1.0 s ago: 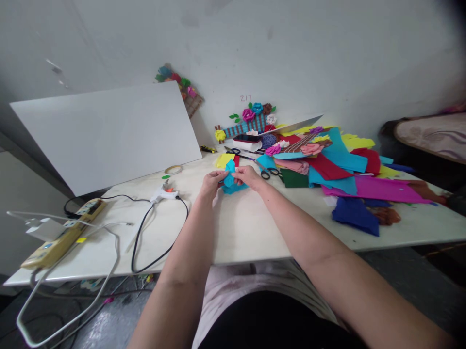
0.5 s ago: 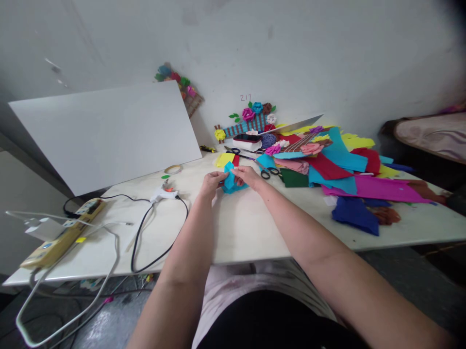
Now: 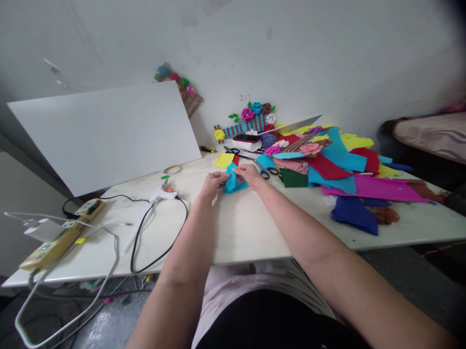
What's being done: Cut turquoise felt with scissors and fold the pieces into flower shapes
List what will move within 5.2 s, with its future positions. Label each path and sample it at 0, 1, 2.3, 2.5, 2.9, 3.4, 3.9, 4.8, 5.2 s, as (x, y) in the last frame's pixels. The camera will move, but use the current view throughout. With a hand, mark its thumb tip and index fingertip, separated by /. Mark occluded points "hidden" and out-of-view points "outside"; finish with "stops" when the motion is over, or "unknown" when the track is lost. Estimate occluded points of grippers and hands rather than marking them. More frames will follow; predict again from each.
left hand: (231, 175)/(226, 180) (229, 173)/(226, 179) (228, 171)/(225, 177) (229, 174)/(228, 176) (229, 171)/(227, 174) (230, 172)/(228, 175) (229, 174)/(227, 175) (222, 175)/(224, 171) (221, 174)/(223, 171)
right hand: (231, 169)/(236, 174) (229, 172)/(235, 177) (230, 173)/(234, 176) (229, 178)/(235, 179) (228, 175)/(232, 175) (229, 173)/(231, 174) (230, 175)/(231, 173) (232, 173)/(230, 170) (233, 173)/(230, 171)

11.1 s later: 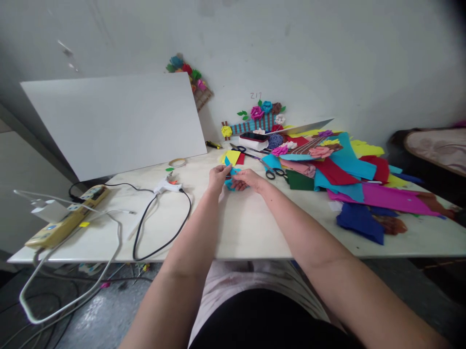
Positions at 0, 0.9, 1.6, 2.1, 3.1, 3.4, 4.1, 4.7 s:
folded turquoise felt petal: (231, 168) (239, 171) (240, 171) (241, 171) (242, 170) stops
left hand: (233, 164)/(229, 173) (241, 175)/(236, 179) (242, 171)/(237, 176) (242, 171)/(237, 177) (244, 173)/(238, 178) stops
right hand: (230, 177)/(233, 181) (236, 169)/(238, 171) (238, 165)/(240, 170) (239, 163)/(241, 168) (236, 166)/(245, 172) (236, 166)/(242, 170) (242, 161)/(247, 167) (244, 161)/(250, 166)

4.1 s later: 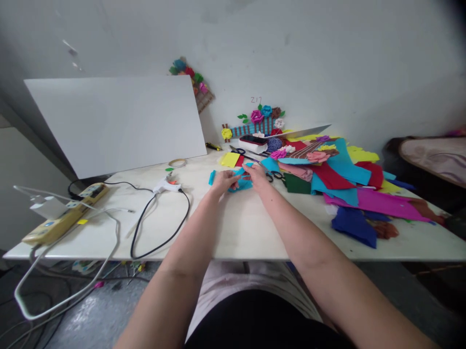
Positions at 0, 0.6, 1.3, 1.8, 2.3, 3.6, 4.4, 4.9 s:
folded turquoise felt petal: (242, 170) (243, 170) (246, 168) (243, 171) (242, 171) (238, 168) (203, 169) (204, 173)
left hand: (244, 175)/(236, 181) (243, 177)/(234, 182) (231, 171)/(228, 176) (240, 172)/(235, 177) (238, 174)/(234, 180) (236, 168)/(232, 175) (201, 172)/(200, 174) (203, 170)/(204, 169)

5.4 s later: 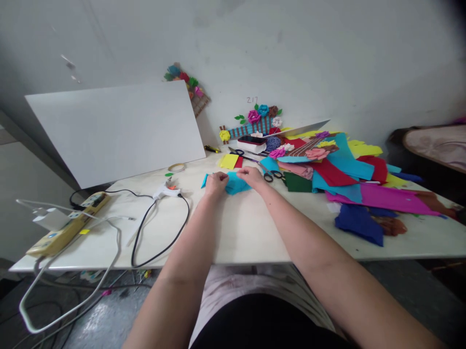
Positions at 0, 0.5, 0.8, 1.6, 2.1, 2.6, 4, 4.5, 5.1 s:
turquoise felt square: (234, 182) (232, 181) (231, 181) (234, 168) (232, 180) (228, 176) (231, 177) (235, 180) (236, 185)
left hand: (227, 179)/(228, 178) (228, 179)/(229, 179) (226, 178)/(228, 179) (223, 166)/(225, 173) (226, 169)/(223, 176) (222, 167)/(219, 172) (225, 173)/(222, 170) (228, 177)/(227, 172) (232, 176)/(230, 179)
right hand: (237, 175)/(238, 175) (235, 190)/(233, 184) (238, 186)/(235, 185) (244, 167)/(244, 167) (245, 170)/(244, 169) (241, 166)/(238, 169) (240, 170)/(240, 170) (244, 165)/(246, 171) (238, 177)/(240, 175)

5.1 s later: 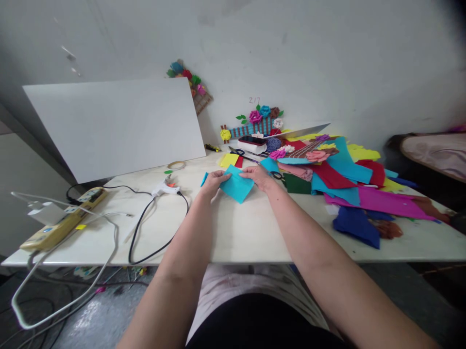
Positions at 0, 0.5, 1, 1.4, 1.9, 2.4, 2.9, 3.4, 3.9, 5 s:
right hand: (239, 176)/(240, 175) (241, 176)/(239, 172) (242, 176)/(238, 172) (244, 175)/(239, 173) (241, 175)/(238, 172) (242, 175)/(238, 172) (243, 174)/(238, 174) (241, 167)/(239, 173) (240, 173)/(242, 175) (237, 174)/(240, 177)

